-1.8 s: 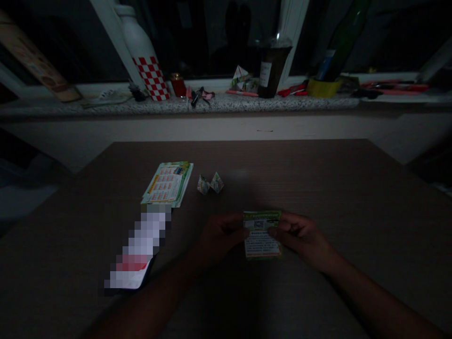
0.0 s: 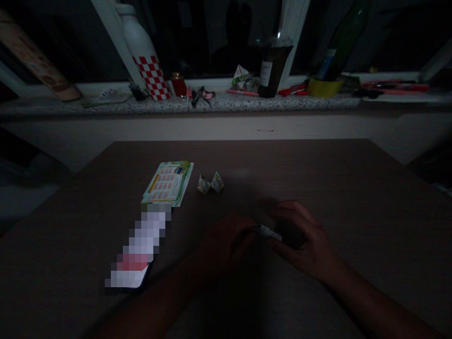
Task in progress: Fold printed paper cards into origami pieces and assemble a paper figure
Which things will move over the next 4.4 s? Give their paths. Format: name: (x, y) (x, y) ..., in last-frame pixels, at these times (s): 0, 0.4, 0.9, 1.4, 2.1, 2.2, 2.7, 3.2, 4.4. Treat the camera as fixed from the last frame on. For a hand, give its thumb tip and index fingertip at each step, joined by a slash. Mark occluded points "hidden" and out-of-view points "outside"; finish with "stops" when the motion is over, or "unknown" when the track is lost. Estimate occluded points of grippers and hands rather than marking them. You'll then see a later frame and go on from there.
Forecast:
right hand: (269, 238)/(270, 217) (273, 235)/(266, 225) (273, 233)/(268, 223) (271, 233)/(269, 227) (272, 234)/(269, 228) (272, 235)/(269, 229) (271, 238)/(269, 230) (272, 239)/(268, 235) (276, 236)/(272, 236)

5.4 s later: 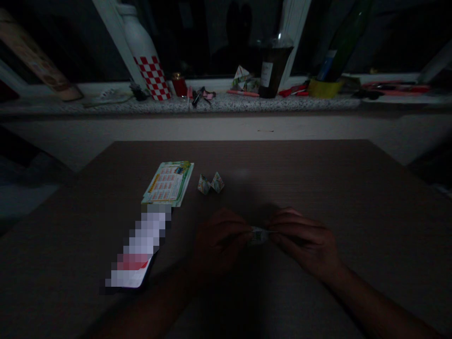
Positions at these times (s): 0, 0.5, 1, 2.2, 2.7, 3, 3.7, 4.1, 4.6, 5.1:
green and white printed paper card: (258, 235) (258, 234) (258, 233) (257, 226) (253, 223) (252, 221) (262, 232) stops
left hand: (250, 236)/(256, 233) (248, 235)/(254, 232) (247, 234)/(252, 231) (242, 222)/(245, 224) (239, 221)/(241, 221) (237, 218)/(240, 219) (252, 235)/(258, 234) (252, 236)/(259, 237) (252, 240)/(256, 229) (252, 238)/(256, 239)

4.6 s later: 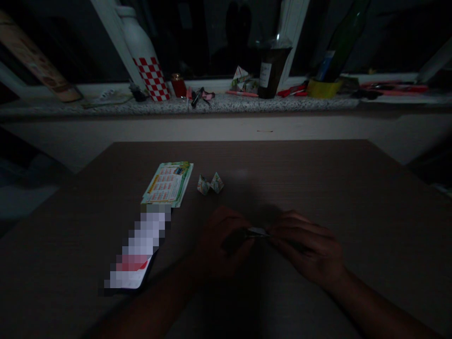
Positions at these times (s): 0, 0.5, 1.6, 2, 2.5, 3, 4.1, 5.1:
green and white printed paper card: (258, 232) (258, 232) (258, 232) (258, 235) (258, 234) (259, 233) (266, 239) (253, 224)
left hand: (251, 240)/(254, 229) (251, 238)/(254, 240) (256, 246)/(258, 249) (253, 244)/(255, 249) (241, 235)/(243, 238) (259, 244)/(260, 244) (261, 254)/(269, 257) (235, 227)/(240, 225)
right hand: (274, 240)/(268, 239) (273, 240)/(267, 238) (267, 251)/(260, 249) (268, 253)/(261, 252) (276, 243)/(270, 242) (270, 247)/(265, 244) (272, 250)/(273, 253) (292, 229)/(295, 233)

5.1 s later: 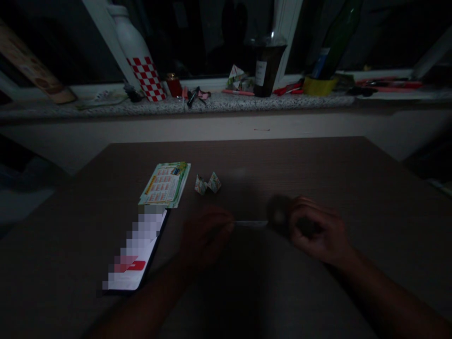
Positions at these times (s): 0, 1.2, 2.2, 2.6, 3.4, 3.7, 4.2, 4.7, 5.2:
green and white printed paper card: (250, 223) (258, 222) (258, 226) stops
left hand: (232, 226)/(237, 224) (254, 242)/(249, 212) (237, 239)/(259, 222) (237, 238)/(257, 231) (239, 242)/(261, 233) (239, 242)/(257, 236) (241, 239)/(249, 237) (244, 227)/(243, 230) (246, 222)/(245, 225)
right hand: (289, 227)/(292, 230) (265, 240)/(261, 227) (270, 221)/(265, 206) (269, 222)/(259, 215) (261, 237)/(251, 224) (262, 239)/(251, 227) (262, 239)/(252, 227) (260, 239)/(251, 226) (262, 237)/(252, 222)

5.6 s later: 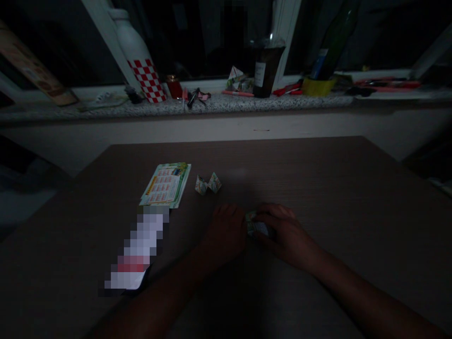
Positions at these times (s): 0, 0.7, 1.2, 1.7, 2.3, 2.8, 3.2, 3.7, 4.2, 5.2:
left hand: (245, 222)/(244, 224) (245, 221)/(243, 222) (245, 221)/(242, 223) (245, 220)/(243, 222) (245, 221)/(243, 222) (247, 224)/(243, 222) (250, 233)/(244, 222) (232, 223)/(236, 221) (244, 233)/(245, 226) (255, 236)/(254, 239)
right hand: (258, 234)/(252, 222) (259, 235)/(250, 222) (260, 237)/(250, 221) (259, 237)/(248, 222) (256, 235)/(249, 223) (258, 236)/(248, 223) (257, 237)/(249, 222) (258, 236)/(249, 222) (259, 236)/(249, 227) (263, 239)/(260, 240)

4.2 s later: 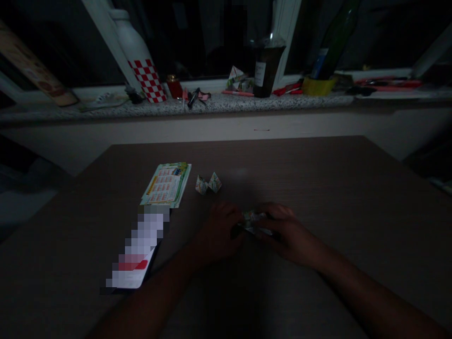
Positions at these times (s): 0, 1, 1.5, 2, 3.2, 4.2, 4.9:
green and white printed paper card: (254, 224) (258, 223) (258, 225) (264, 217) (250, 234) (259, 229) (262, 225)
left hand: (244, 233)/(245, 226) (255, 236)/(255, 238) (249, 231)/(249, 233) (229, 215)/(230, 209) (253, 226)/(246, 208) (255, 237)/(260, 235) (250, 243)/(261, 237)
right hand: (260, 236)/(250, 227) (264, 238)/(260, 239) (267, 241)/(266, 243) (281, 226)/(278, 227) (262, 233)/(257, 227) (266, 234)/(264, 234) (273, 220)/(273, 226)

